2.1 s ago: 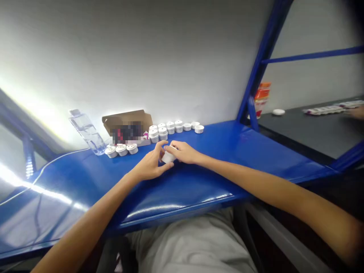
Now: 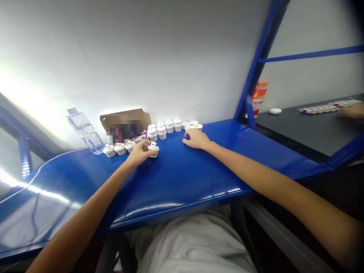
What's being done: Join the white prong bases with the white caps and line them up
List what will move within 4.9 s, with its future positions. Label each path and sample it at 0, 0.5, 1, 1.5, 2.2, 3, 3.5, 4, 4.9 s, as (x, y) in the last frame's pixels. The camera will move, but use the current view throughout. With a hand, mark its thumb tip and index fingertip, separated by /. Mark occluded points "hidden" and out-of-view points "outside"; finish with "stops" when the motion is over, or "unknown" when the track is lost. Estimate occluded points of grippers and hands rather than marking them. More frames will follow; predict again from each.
white prong base: (153, 150) (145, 149) (141, 145) stops
white prong base: (177, 127) (177, 127) (178, 131) (166, 151) (151, 145) (159, 147) (159, 148) (157, 151) (125, 139)
white round cap: (177, 121) (177, 121) (176, 132) (173, 149) (175, 133) (175, 131) (177, 128) stops
white prong base: (169, 128) (169, 128) (169, 128) (169, 128) (169, 128) (169, 128) (169, 128) (169, 128) (173, 150)
white round cap: (169, 123) (169, 123) (169, 123) (169, 123) (169, 123) (169, 123) (169, 123) (169, 123) (172, 143)
left hand: (158, 153)/(155, 146) (148, 151)/(144, 145) (142, 147)/(141, 138) (169, 158)/(164, 144) (150, 140)/(153, 145) (158, 148)/(155, 147) (159, 148)/(156, 148) (159, 156)/(154, 146) (135, 142)/(132, 132)
right hand: (184, 140)/(186, 138) (180, 136)/(179, 131) (177, 133)/(176, 129) (166, 137)/(169, 153) (174, 139)/(170, 132) (175, 144)/(175, 140) (174, 143)/(174, 135) (174, 142)/(173, 136) (171, 144)/(172, 141)

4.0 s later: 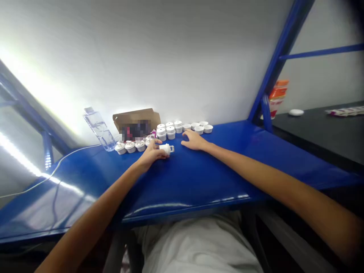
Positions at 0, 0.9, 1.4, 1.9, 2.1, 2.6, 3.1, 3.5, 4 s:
white prong base: (166, 150) (136, 137) (126, 147) (118, 155) (115, 157) stops
white prong base: (179, 129) (181, 150) (181, 149) (181, 152) (181, 154) (170, 153) (160, 147) (165, 147) (165, 150)
white round cap: (178, 123) (181, 143) (181, 143) (182, 144) (181, 145) (176, 154) (181, 136) (191, 135) (188, 134)
left hand: (167, 155)/(162, 145) (145, 141)/(142, 131) unknown
right hand: (182, 142)/(181, 136) (180, 144)/(181, 141) (180, 147)/(177, 142) (178, 149)/(179, 146) (176, 147)/(182, 148) (171, 143)/(175, 157) (181, 141)/(183, 138) (189, 138)/(196, 140) (185, 143)/(188, 143)

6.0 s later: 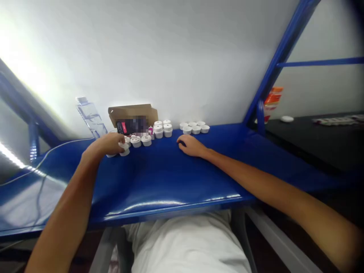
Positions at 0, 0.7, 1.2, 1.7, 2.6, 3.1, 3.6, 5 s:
white prong base: (168, 133) (166, 134) (169, 159) (156, 142) (156, 145) (158, 147) (149, 146) hidden
white round cap: (168, 127) (166, 128) (174, 154) (168, 140) (179, 138) (175, 131) (176, 127) (175, 127)
white prong base: (159, 134) (159, 134) (159, 134) (159, 134) (159, 134) (159, 134) (159, 134) (168, 152)
white round cap: (158, 128) (158, 128) (158, 128) (158, 128) (158, 128) (158, 128) (158, 128) (173, 148)
left hand: (123, 150)/(124, 146) (119, 132)/(124, 132) (180, 165)/(175, 143) (155, 133)/(158, 142) (157, 146)/(158, 141) (158, 148)/(160, 143) (151, 151)/(152, 142) (144, 150)/(142, 143)
right hand: (180, 145)/(176, 143) (167, 137)/(165, 130) (171, 142)/(174, 153) (169, 146)/(166, 140) (179, 144)/(180, 144) (173, 146)/(171, 139) (170, 141)/(170, 136) (168, 139)/(173, 147)

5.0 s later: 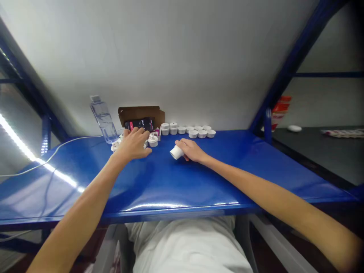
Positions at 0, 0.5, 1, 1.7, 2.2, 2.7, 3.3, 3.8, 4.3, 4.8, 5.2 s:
white prong base: (175, 153) (172, 148) (167, 146) (167, 149) (174, 154) (162, 152) (160, 151) (155, 149) (151, 151) (152, 149) (152, 148)
white round cap: (180, 149) (178, 151) (173, 145) (174, 146) (181, 142) (182, 139) (185, 134) stops
white prong base: (173, 131) (173, 131) (173, 131) (173, 131) (173, 131) (173, 131) (173, 131) (173, 131) (173, 132) (176, 153) (173, 149)
white round cap: (173, 125) (173, 125) (173, 125) (173, 125) (173, 125) (173, 125) (173, 125) (173, 125) (173, 126) (176, 144) (179, 147)
left hand: (151, 149)/(150, 143) (177, 148)/(175, 146) unknown
right hand: (175, 140)/(179, 149) (174, 142)/(174, 150) (170, 147)/(171, 142) (176, 151)/(171, 143) (178, 147)/(180, 139) (176, 148)/(179, 147) (174, 149)/(176, 143) (175, 148)/(176, 143) (173, 135)/(171, 128) (173, 148)/(172, 143) (176, 138)/(176, 148)

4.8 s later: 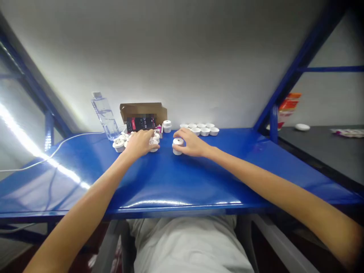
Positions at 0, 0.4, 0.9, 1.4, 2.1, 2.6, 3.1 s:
white prong base: (177, 150) (174, 146) (169, 142) (170, 144) (175, 146) (177, 151) (178, 154)
white round cap: (178, 142) (181, 144) (177, 142) (178, 143) (200, 136) (200, 139) (198, 137)
left hand: (159, 146)/(153, 139) (172, 143)/(168, 137) (172, 136)/(168, 138) (169, 136)/(169, 145) (174, 140)/(177, 145) (180, 152)/(172, 148) (179, 158)/(178, 151)
right hand: (175, 145)/(174, 140) (178, 135)/(178, 146) (176, 138)/(174, 142) (180, 146)/(174, 140) (197, 144)/(199, 136) (199, 143)/(203, 136) (197, 139)/(200, 134)

